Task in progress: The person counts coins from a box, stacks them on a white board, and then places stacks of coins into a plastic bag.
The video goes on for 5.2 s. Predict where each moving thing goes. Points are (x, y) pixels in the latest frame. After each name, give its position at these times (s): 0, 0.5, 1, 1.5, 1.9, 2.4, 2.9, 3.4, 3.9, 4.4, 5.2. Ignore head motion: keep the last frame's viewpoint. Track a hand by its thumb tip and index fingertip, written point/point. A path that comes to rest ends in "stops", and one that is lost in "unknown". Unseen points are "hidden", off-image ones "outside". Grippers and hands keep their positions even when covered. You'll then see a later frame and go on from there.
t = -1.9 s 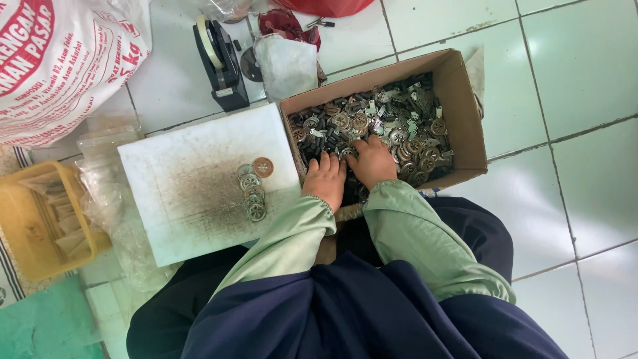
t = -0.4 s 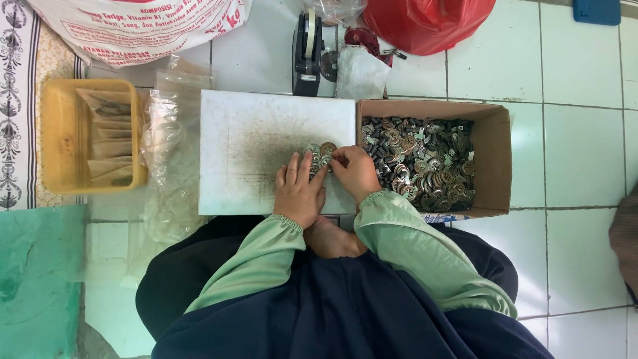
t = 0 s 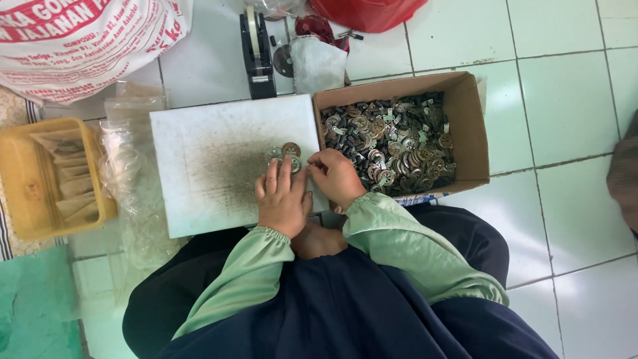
rusty silver coin: hidden hidden hidden (344, 174) (295, 175) stops
tarnished metal coin: hidden hidden hidden hidden hidden hidden hidden hidden hidden (318, 183) (298, 179)
left hand: (310, 195)/(305, 170) (371, 187)/(378, 178) (365, 186)/(377, 179) (333, 204)/(348, 179) (289, 203)/(295, 182) (292, 201)/(298, 180) (368, 188)/(371, 177) (365, 189)/(364, 179) (366, 187)/(366, 174) (322, 206)/(323, 185) (298, 203)/(298, 182)
right hand: (312, 166)/(309, 160) (394, 168)/(389, 162) (391, 169)/(387, 167) (353, 180)/(352, 172) (307, 172)/(304, 168) (309, 172)/(307, 163) (388, 171)/(385, 164) (371, 178)/(374, 167) (378, 166)/(380, 164) (332, 181)/(328, 177) (307, 177)/(306, 167)

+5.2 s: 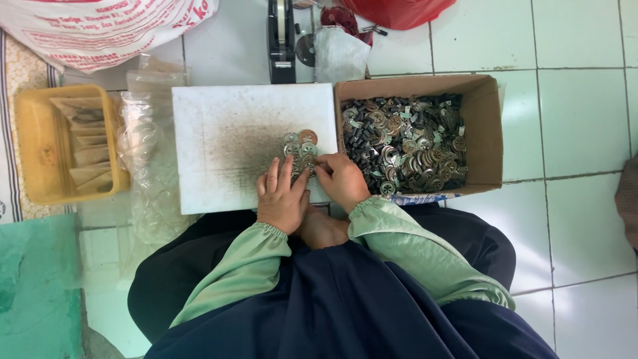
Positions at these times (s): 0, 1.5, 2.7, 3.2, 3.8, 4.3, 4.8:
silver metal coin: hidden (396, 152) (310, 180) (312, 174) stops
left hand: (308, 191)/(309, 171) (376, 183)/(390, 164) (324, 231)/(320, 226) unknown
right hand: (318, 167)/(318, 157) (400, 168)/(397, 165) (321, 187)/(322, 175) (323, 206)/(319, 195) (308, 214)/(304, 208) (254, 215)/(250, 211) (155, 143)/(147, 142)

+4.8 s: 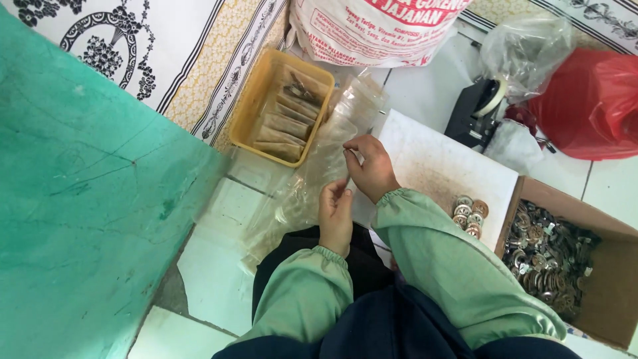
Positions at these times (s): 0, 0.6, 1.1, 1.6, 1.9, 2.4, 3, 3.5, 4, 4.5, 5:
clear plastic bag: (324, 170) (333, 169) (434, 217) (452, 270) (478, 305) (499, 331) (501, 328) outside outside outside outside
left hand: (345, 190)/(344, 180) (296, 175)/(283, 168) (356, 200)/(353, 195) (381, 237)/(382, 244) (414, 270)/(410, 264) (447, 261)/(444, 266) (426, 252)/(422, 266) outside outside outside outside
right hand: (348, 150)/(345, 146) (364, 146)/(367, 145) (506, 249)/(507, 249) (541, 295)/(534, 296) (564, 339)/(565, 327) outside outside outside outside outside outside

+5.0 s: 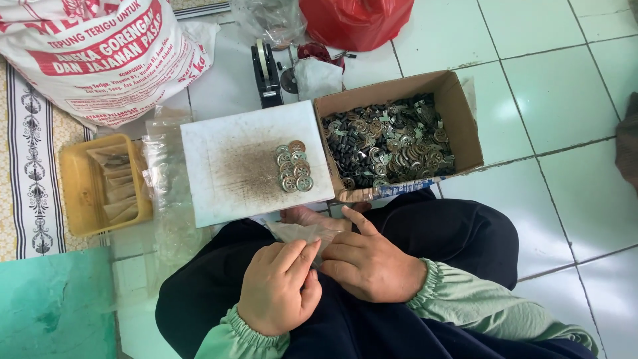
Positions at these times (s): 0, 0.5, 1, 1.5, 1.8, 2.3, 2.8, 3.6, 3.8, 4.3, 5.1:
clear plastic bag: (309, 238) (325, 234) (310, 245) (281, 250) (252, 259) (281, 228) (279, 224) (268, 263) (268, 269) (287, 241) (282, 255)
left hand: (312, 268)/(318, 242) (308, 262)/(322, 249) (284, 254)/(298, 232) (257, 261)/(268, 235) (228, 272)/(235, 246) (262, 241)/(269, 217) (261, 230)/(266, 210) (245, 274)/(253, 253) (245, 278)/(253, 256) (272, 249)/(279, 229) (265, 267)/(271, 244)
right hand: (325, 270)/(326, 270) (329, 268)/(333, 265) (343, 243)/(336, 239) (317, 235)/(312, 223) (334, 198)/(332, 193) (304, 193)/(313, 179) (314, 187)/(315, 181) (304, 178)/(303, 163) (301, 181)/(303, 163) (302, 224)/(294, 219) (290, 191)/(292, 179)

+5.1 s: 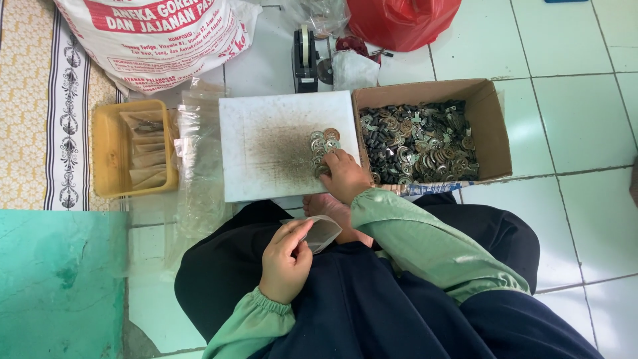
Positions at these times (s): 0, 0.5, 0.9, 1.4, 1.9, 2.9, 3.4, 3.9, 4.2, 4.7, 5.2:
clear plastic bag: (320, 232) (320, 222) (331, 229) (329, 229) (336, 213) (347, 251) (344, 237) (346, 219) (339, 239) (323, 245) (328, 230)
silver metal coin: (319, 161) (319, 161) (319, 161) (319, 161) (319, 161) (319, 161) (319, 161) (319, 161) (319, 161) (319, 161) (337, 188)
left hand: (301, 242)/(311, 219) (306, 233)/(313, 212) (309, 235)/(320, 215) (308, 237)/(319, 216) (315, 219)/(326, 198) (329, 254)/(348, 235) (324, 243)/(339, 224) (324, 226)/(337, 207) (316, 245)/(331, 225) (302, 251)/(315, 230) (307, 237)/(319, 216)
right hand: (323, 173)/(325, 162) (332, 219)/(325, 211) (345, 165)/(344, 157) (342, 160)/(344, 155) (353, 200)/(352, 195) (332, 151)/(334, 139) (336, 154)/(335, 148) (361, 203)/(363, 198) (335, 173)/(333, 167) (315, 167)/(323, 153) (344, 191)/(345, 181)

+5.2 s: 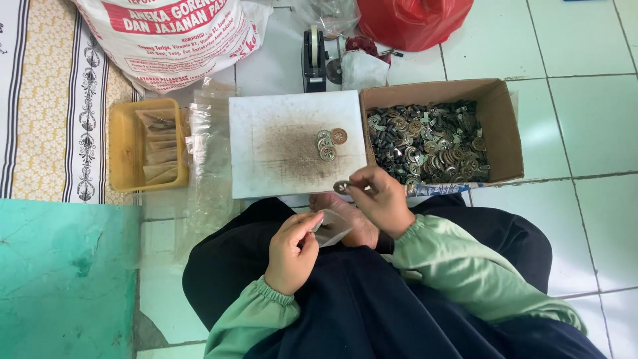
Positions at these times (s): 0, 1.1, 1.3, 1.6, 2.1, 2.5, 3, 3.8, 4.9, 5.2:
clear plastic bag: (331, 227) (354, 221) (362, 203) (361, 179) (355, 201) (369, 188) (380, 184) (350, 243) (349, 226) (347, 222)
left hand: (310, 233)/(323, 213) (325, 233)/(307, 192) (336, 237)/(319, 203) (329, 225)/(324, 202) (329, 217)/(337, 210) (340, 209)/(345, 205) (335, 223)/(329, 215) (344, 248)/(349, 241) (331, 248)/(333, 256) (334, 248)/(337, 245)
right hand: (349, 189)/(350, 179) (376, 225)/(383, 224) (387, 183)/(391, 188) (395, 167)/(395, 175) (370, 211)/(378, 214) (411, 187)/(414, 192) (446, 159)/(452, 163) (360, 251)/(362, 246) (373, 199)/(366, 182) (333, 161)/(334, 150)

